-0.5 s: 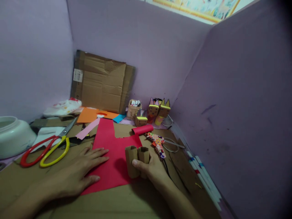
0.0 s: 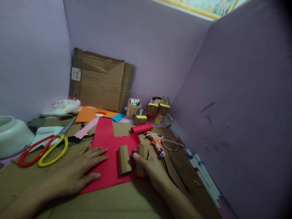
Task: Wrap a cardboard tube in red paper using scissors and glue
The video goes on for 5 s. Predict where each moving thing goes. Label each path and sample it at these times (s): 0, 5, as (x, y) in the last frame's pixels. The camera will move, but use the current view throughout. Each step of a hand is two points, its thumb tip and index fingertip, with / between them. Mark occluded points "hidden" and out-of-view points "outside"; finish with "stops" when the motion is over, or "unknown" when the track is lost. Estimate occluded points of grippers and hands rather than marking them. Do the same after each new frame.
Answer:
brown cardboard tube: (142, 161) (134, 153)
colorful patterned glue gun: (156, 141) (164, 110)
right hand: (133, 154)/(137, 147) (171, 121)/(173, 123)

